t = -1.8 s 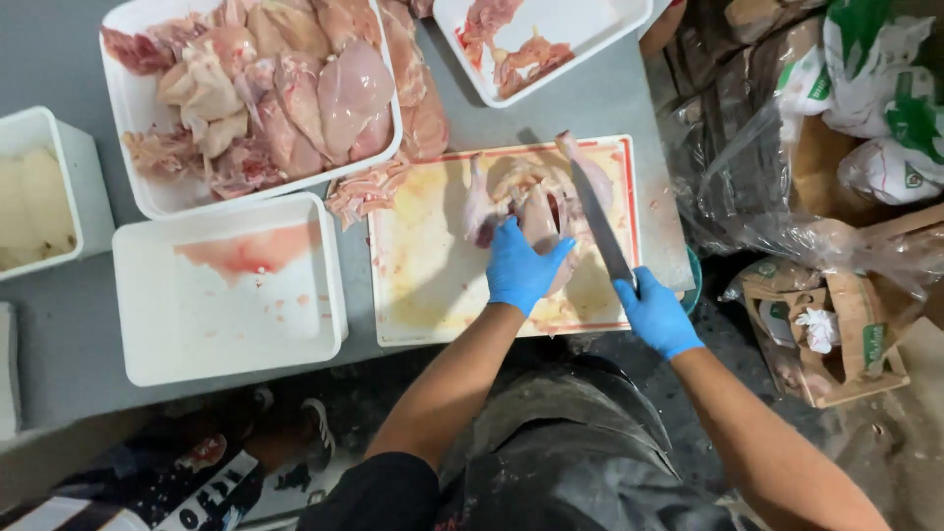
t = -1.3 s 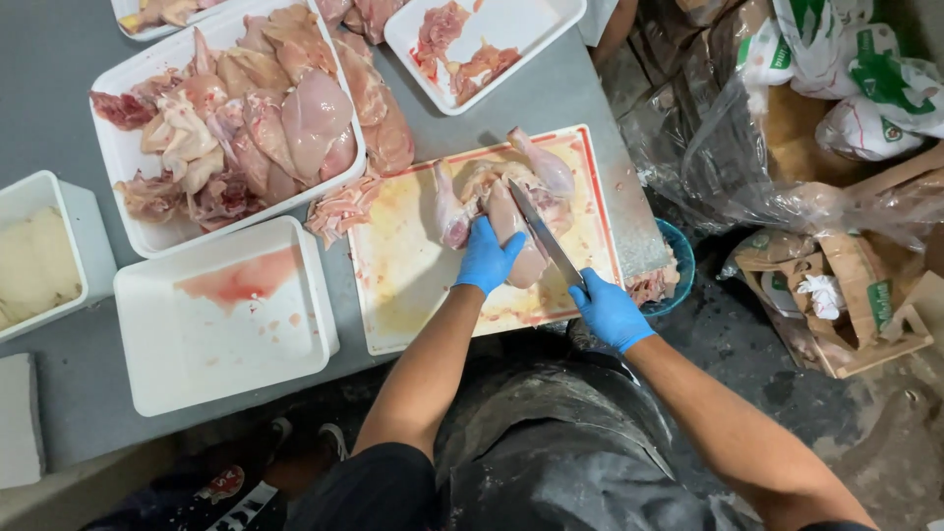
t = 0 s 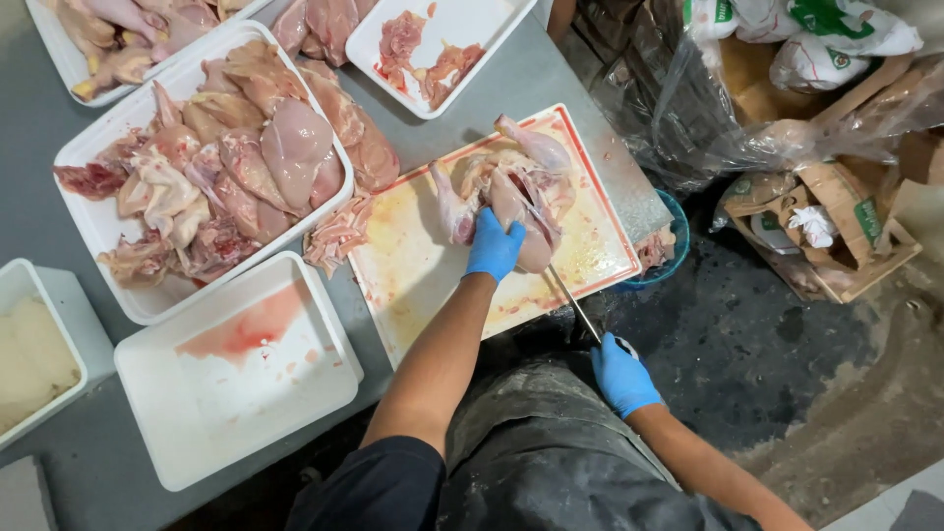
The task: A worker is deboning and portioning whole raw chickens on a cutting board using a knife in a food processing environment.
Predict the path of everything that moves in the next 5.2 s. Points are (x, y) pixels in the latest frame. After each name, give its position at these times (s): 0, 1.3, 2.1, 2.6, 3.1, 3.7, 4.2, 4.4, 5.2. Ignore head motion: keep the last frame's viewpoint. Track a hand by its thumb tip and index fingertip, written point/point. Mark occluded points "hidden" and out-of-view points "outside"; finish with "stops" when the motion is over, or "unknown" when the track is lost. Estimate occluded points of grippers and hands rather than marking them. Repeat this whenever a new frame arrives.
large kitchen knife: (572, 301) (572, 289) (564, 257) (584, 285) (537, 216) (544, 225) (589, 256) (588, 260) (560, 216)
left hand: (519, 222)/(498, 214) (533, 237)/(500, 215) (524, 239)/(498, 219) (527, 233)/(497, 217) (517, 215)/(497, 206) (511, 214)/(501, 203) (519, 231)/(510, 219) (523, 232)/(516, 224) (528, 230)/(511, 220)
right hand: (593, 351)/(603, 346) (594, 338)/(604, 338) (603, 309)/(610, 307) (619, 332)/(627, 329) (567, 263)/(578, 260) (580, 277)/(591, 273) (645, 292)/(646, 286) (622, 279)/(645, 302) (602, 257)/(608, 238)

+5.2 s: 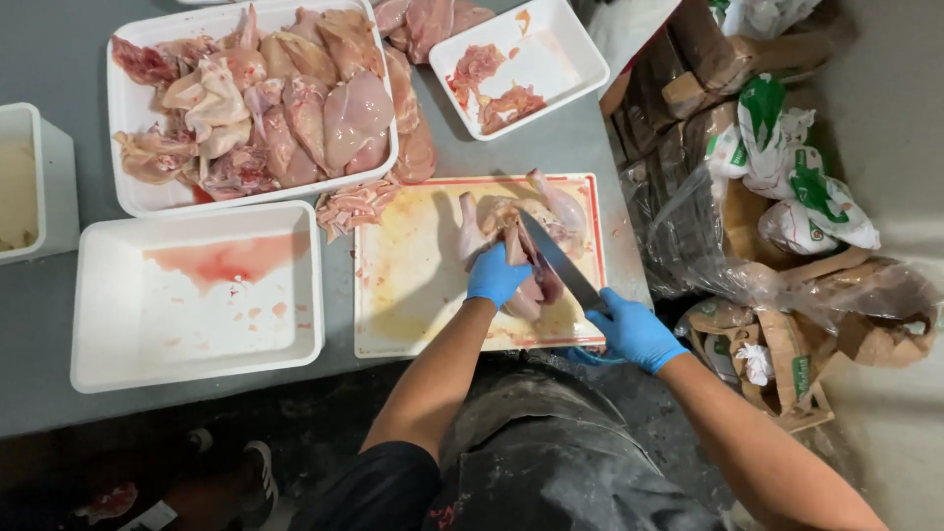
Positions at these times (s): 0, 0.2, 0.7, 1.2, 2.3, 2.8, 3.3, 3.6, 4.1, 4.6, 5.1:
large kitchen knife: (563, 267) (583, 320) (539, 269) (544, 276) (569, 299) (580, 322) (576, 323) (573, 324) (580, 329) (549, 285) (537, 322)
chicken breast fillet: hidden hidden hidden hidden hidden hidden hidden hidden (499, 309) (453, 303) (453, 297)
left hand: (531, 268)/(518, 254) (525, 270)/(517, 254) (515, 270)/(508, 256) (514, 271)/(509, 259) (511, 290)/(508, 276) (509, 293)/(509, 279) (500, 300)/(501, 282) (490, 306)/(494, 297) (467, 311)/(466, 301) (512, 303)/(487, 285) (491, 319)/(473, 289)
right hand: (587, 315)/(597, 302) (610, 363)/(617, 355) (569, 313)/(575, 307) (571, 325)/(576, 318) (610, 345)/(613, 332) (627, 367)/(623, 355) (614, 363)/(611, 347) (619, 362)/(617, 354) (604, 356)/(617, 356) (578, 336)/(589, 326) (550, 351)/(566, 347)

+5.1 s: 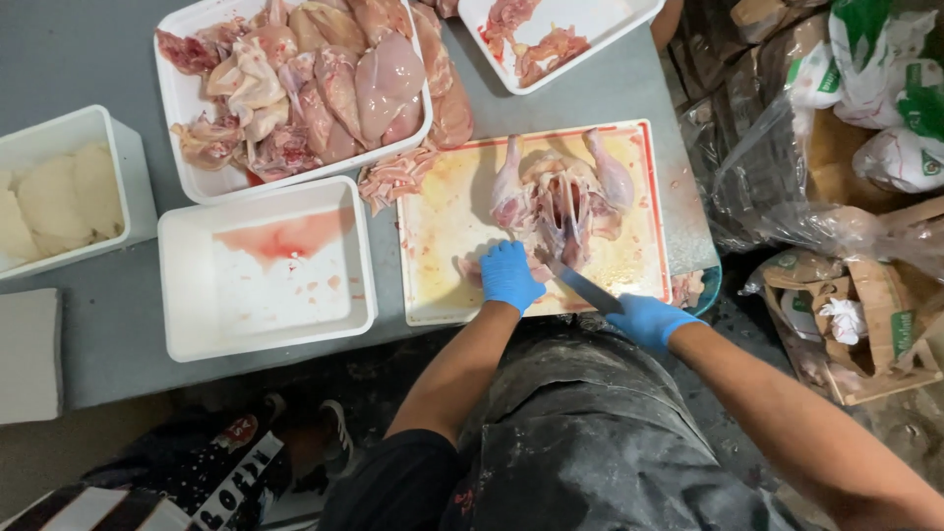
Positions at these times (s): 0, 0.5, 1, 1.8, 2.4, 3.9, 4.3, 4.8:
large kitchen knife: (587, 289) (554, 274) (599, 332) (658, 340) (684, 262) (624, 305) (631, 284) (631, 285)
raw chicken carcass with legs: (562, 196) (562, 196) (562, 196) (571, 196) (627, 215) (625, 222) (616, 220) (617, 220)
chicken breast fillet: (499, 265) (486, 265) (472, 259) (309, 34) stops
left hand: (538, 287)/(518, 258) (529, 291)/(501, 257) (467, 273)/(470, 254) (589, 248)/(575, 207) (582, 252)/(576, 247) (558, 260)/(552, 251) (537, 266)/(532, 264) (550, 265)/(552, 254)
right hand: (601, 318)/(619, 314) (582, 309)/(595, 302) (613, 371)/(616, 361) (659, 388)/(663, 392) (708, 324)/(715, 320) (654, 339)/(660, 333) (657, 319)/(668, 325) (656, 319)/(666, 324)

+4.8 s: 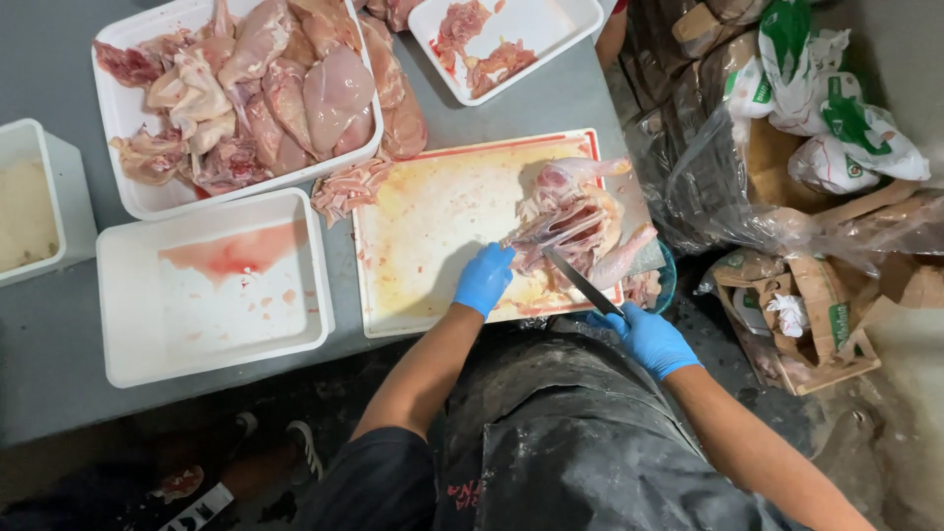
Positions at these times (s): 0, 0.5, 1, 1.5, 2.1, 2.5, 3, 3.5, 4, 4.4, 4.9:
large kitchen knife: (586, 286) (564, 289) (525, 277) (532, 309) (530, 287) (521, 286) (569, 313) (588, 295) (574, 295) (536, 261) (655, 340)
small strip of chicken meat: hidden hidden hidden hidden hidden (484, 279) (456, 56) hidden hidden hidden hidden
left hand: (510, 270)/(511, 259) (508, 275)/(504, 269) (501, 279)/(501, 270) (498, 276)/(494, 272) (509, 280)/(508, 269) (481, 295)/(474, 289) (452, 84)/(464, 46) (512, 272)/(506, 269) (520, 280)/(508, 289) (500, 260)/(501, 279) (561, 323)/(565, 318)
right hand: (610, 318)/(620, 323) (595, 324)/(604, 332) (553, 311)/(567, 316) (546, 329)/(559, 354) (546, 320)/(561, 329) (541, 316)/(554, 320) (592, 347)/(593, 339) (614, 336)/(619, 335) (595, 328)/(608, 329) (555, 302)/(569, 306) (651, 385)/(652, 392)

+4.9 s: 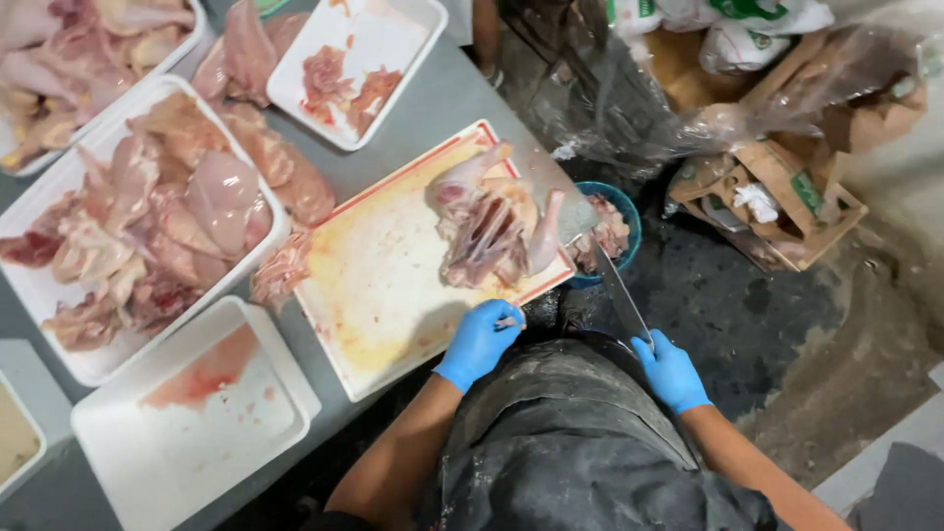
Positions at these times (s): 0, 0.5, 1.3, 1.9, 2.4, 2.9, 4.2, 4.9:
large kitchen knife: (622, 298) (713, 276) (564, 209) (554, 221) (548, 255) (530, 208) (624, 254) (658, 262)
raw chicken carcass with legs: (488, 224) (488, 224) (497, 225) (505, 225) (506, 221) (480, 222) (485, 230) (374, 301)
small chicken bone scrap: (507, 322) (597, 227) hidden hidden hidden hidden hidden hidden
left hand: (521, 323)/(523, 317) (592, 235)/(583, 229) (483, 247)/(474, 254) (484, 245)/(481, 252) (485, 248)/(477, 253) (469, 260)/(462, 264) (479, 283)/(466, 252) (386, 292)/(387, 266)
right hand: (633, 343)/(639, 347) (723, 322)/(725, 335) (614, 226)/(621, 221) (569, 230)/(599, 234) (566, 271)/(590, 283) (574, 240)/(592, 238) (653, 297)/(665, 297) (670, 308)/(680, 326)

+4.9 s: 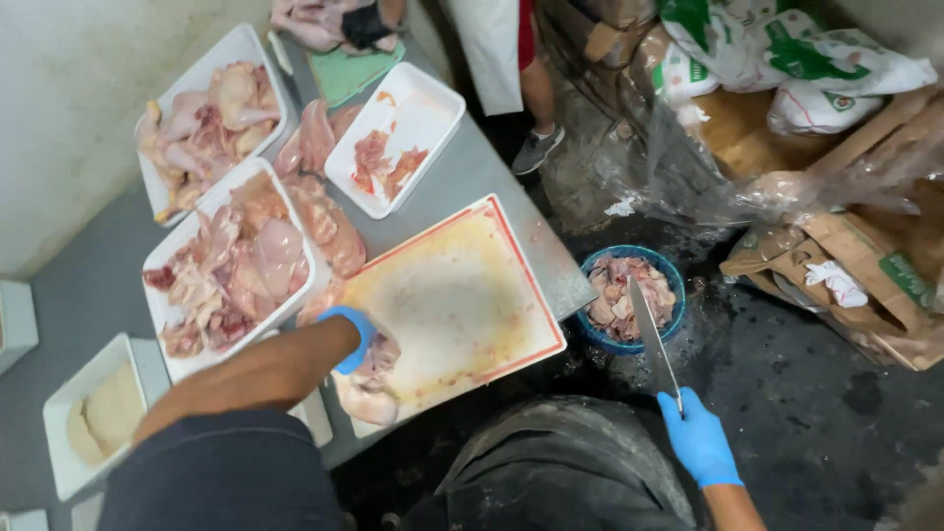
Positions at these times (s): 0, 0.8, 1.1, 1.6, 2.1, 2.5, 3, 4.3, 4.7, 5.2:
large kitchen knife: (655, 347) (670, 365) (610, 348) (508, 336) (498, 329) (511, 335) (437, 300) (529, 369) (494, 371) (460, 368)
raw chicken carcass with legs: (363, 358) (433, 322) (418, 315) (450, 276) (466, 278) (465, 267) (465, 283) (486, 260) stops
chicken rib cage piece: hidden hidden hidden hidden hidden (444, 301) (442, 326) (372, 346) (433, 342) (430, 351)
left hand: (374, 352)/(385, 327) (432, 323)/(417, 309) (417, 315)/(406, 306) (441, 327)/(425, 310) (454, 331)/(446, 330) (441, 323)/(437, 313) (436, 346)/(436, 334) (389, 352)/(378, 345) (419, 358)/(421, 335) (427, 352)/(430, 336)
right hand: (663, 399)/(675, 420) (672, 417)/(678, 431) (626, 399)/(640, 414) (543, 387)/(547, 362) (532, 371)/(542, 359) (551, 388)/(560, 379) (481, 329)/(484, 315) (552, 422)/(566, 427) (514, 415)/(533, 417) (481, 393)/(495, 413)

